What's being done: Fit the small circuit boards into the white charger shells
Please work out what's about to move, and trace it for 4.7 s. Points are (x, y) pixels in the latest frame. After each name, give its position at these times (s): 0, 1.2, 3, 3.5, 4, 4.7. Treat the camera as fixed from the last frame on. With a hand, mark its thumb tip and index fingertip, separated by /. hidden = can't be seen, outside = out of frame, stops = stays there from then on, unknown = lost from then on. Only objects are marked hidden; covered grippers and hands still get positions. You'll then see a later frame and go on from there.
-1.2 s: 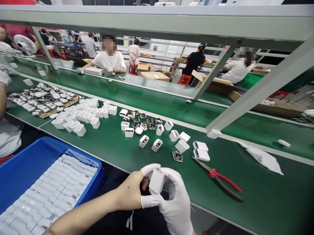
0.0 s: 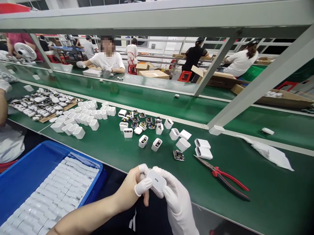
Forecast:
white charger shell with circuit board: (156, 181) (165, 152) stops
white charger shell: hidden (94, 124) (142, 155) (146, 159) stops
circuit board with white pad: (268, 131) (268, 131) (267, 118) (179, 155) (133, 186) (157, 175)
left hand: (154, 178)/(152, 182) (96, 129)/(94, 127) (138, 161)/(140, 147) (147, 170)/(148, 147) (148, 185)/(148, 164) (150, 183)/(145, 158)
right hand: (159, 180)/(155, 170) (172, 157)/(176, 152) (254, 118)/(263, 115) (175, 156)/(182, 144) (152, 179)/(154, 163) (162, 180)/(166, 164)

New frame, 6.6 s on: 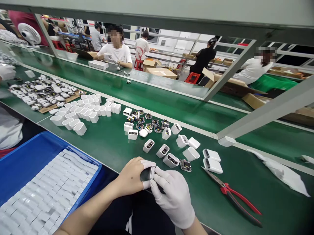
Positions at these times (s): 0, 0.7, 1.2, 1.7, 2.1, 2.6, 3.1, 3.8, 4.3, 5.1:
white charger shell: (148, 174) (153, 217) (152, 229) (153, 231) (154, 226) (154, 200) (156, 202) (156, 192) (163, 202) (156, 194)
left hand: (151, 182)/(157, 166) (156, 234)/(160, 209) outside/(163, 214) outside/(163, 218) outside/(162, 213) (148, 180)/(156, 196) (149, 181)/(158, 198) (152, 184)/(154, 189) (159, 209)/(148, 191) (158, 201)/(152, 185)
right hand: (154, 178)/(152, 175) (151, 218)/(154, 217) (154, 227)/(156, 231) (152, 223)/outside (149, 220)/(154, 225) (155, 196)/(156, 176) (163, 192)/(156, 186) (166, 189)/(158, 178) unknown

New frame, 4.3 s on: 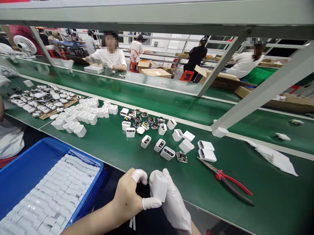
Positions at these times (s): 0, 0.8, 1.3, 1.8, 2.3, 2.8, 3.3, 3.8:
white charger shell: (159, 187) (153, 181) (151, 187) (152, 200) hidden hidden hidden hidden
left hand: (157, 195)/(147, 180) (155, 188)/(150, 175) (158, 199)/(158, 176) (149, 190)/(161, 200) (158, 198)/(151, 186) (157, 195)/(159, 179) (161, 191)/(161, 188) (193, 185)/(190, 173)

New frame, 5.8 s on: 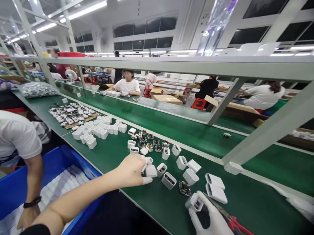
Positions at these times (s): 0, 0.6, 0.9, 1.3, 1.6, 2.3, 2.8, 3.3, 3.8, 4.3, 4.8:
circuit board with white pad: (151, 171) (132, 163) stops
white charger shell: hidden hidden (122, 135) (143, 173) (143, 172) (143, 172) (143, 172) (145, 175) (150, 184) (149, 189) (149, 188)
circuit board with white pad: hidden hidden hidden hidden (136, 187) (148, 203) (145, 203) (171, 202) (161, 197) (154, 192) (154, 192)
left hand: (150, 178)/(148, 167) (119, 133)/(116, 132) (121, 140)/(119, 142) (138, 183)/(141, 176) (132, 195)/(141, 185) (144, 217)/(152, 190) (145, 222)/(147, 194) (141, 179)/(150, 170) (151, 194)/(156, 169) (149, 204)/(158, 171) (149, 204)/(158, 171)

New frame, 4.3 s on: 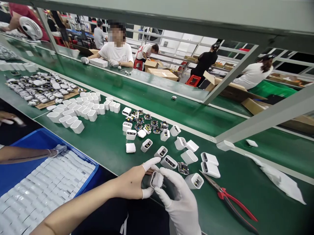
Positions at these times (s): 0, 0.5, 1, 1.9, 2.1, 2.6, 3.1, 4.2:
white charger shell: (154, 180) (153, 178) (149, 178) (151, 227) (149, 232) (150, 222) (148, 229) (150, 219)
circuit board with white pad: (158, 181) (158, 181) (155, 179) hidden hidden (154, 221) hidden hidden
left hand: (152, 192)/(161, 158) (152, 191)/(161, 157) (153, 191)/(163, 159) outside/(161, 195) outside/(160, 194) outside/(157, 188) outside/(161, 200) outside/(164, 194)
right hand: (157, 185)/(161, 170) (154, 182)/(156, 168) (156, 187)/(153, 182) (147, 220)/(149, 224) (144, 222)/(146, 231) (148, 219)/(152, 214) (149, 219)/(149, 233) (154, 218)/(149, 228)

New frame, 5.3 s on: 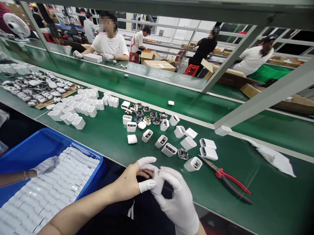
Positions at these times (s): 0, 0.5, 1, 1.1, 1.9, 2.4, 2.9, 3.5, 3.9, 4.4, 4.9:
circuit board with white pad: (132, 139) (132, 139) (142, 155) (146, 166) (160, 163) (164, 165) (156, 176) (155, 178) (157, 187) (158, 184) (155, 183)
white charger shell: (158, 182) (179, 167) (186, 164) stops
white charger shell: (73, 119) (73, 119) (73, 119) (73, 119) (73, 120) (142, 154) (143, 154) (145, 154) stops
left hand: (155, 185)/(154, 159) (131, 144)/(134, 136) (139, 161)/(139, 144) (144, 166)/(144, 150) (85, 124)/(82, 122) (143, 163)/(145, 150) (158, 184)/(159, 165) (158, 193)/(157, 167) (157, 206)/(160, 171) (162, 200)/(162, 167) (162, 195)/(162, 169)
right hand: (158, 183)/(161, 174) (175, 167)/(176, 163) (151, 169)/(155, 154) (145, 168)/(146, 154) (154, 165)/(161, 151) (163, 167)/(162, 152) (162, 175)/(154, 161) (163, 182)/(156, 167) (169, 183)/(150, 169) (166, 178)/(154, 170) (161, 176)/(152, 173)

